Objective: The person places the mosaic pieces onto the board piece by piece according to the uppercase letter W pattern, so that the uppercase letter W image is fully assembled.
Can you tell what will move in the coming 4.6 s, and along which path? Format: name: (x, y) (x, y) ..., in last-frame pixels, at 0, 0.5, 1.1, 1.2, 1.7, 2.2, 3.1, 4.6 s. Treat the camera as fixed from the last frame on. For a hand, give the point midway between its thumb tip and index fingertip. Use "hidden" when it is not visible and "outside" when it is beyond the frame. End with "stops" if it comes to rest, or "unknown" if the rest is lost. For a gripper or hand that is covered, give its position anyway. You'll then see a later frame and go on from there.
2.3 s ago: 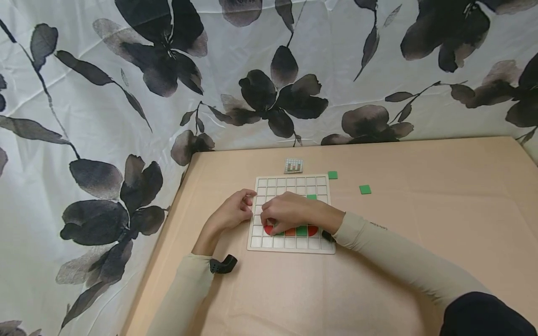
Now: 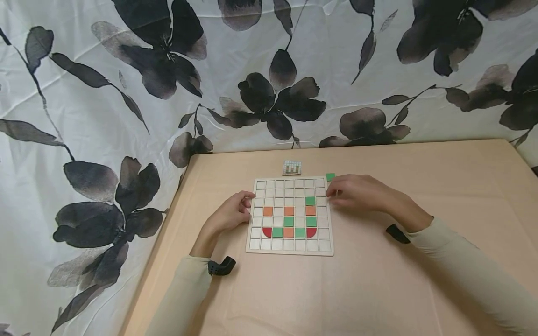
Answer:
green square mosaic tile: (363, 191) (363, 191) (363, 190) (363, 190) (362, 192) (361, 192) (357, 190) (321, 193)
right hand: (331, 201) (349, 193) (364, 192) (364, 193) (363, 194) (362, 193) (358, 192) (321, 195)

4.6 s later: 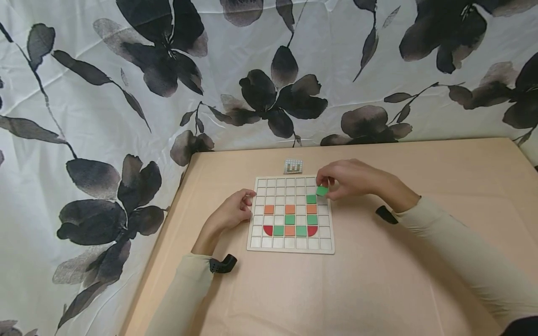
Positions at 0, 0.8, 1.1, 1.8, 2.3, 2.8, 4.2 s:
green square mosaic tile: (322, 190) (302, 198) (297, 200) (284, 209) (279, 214) (274, 217) (268, 220)
right hand: (322, 193) (301, 199) (296, 201) (285, 211) (279, 214) (273, 217) (273, 215)

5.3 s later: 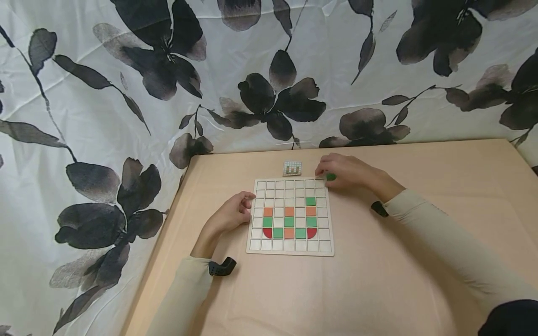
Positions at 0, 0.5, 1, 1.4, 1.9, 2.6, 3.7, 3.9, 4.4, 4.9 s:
green square mosaic tile: (330, 177) (331, 177) (334, 178) (336, 178) (336, 179) (334, 180) (315, 182) (312, 185) (300, 189) (288, 193)
right hand: (320, 181) (329, 178) (333, 179) (335, 180) (337, 181) (335, 181) (315, 183) (311, 184) (299, 190) (288, 194)

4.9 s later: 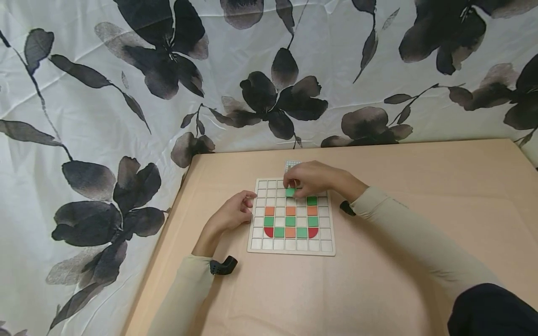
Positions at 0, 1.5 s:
green square mosaic tile: (290, 192) (270, 201)
right hand: (289, 193) (269, 202)

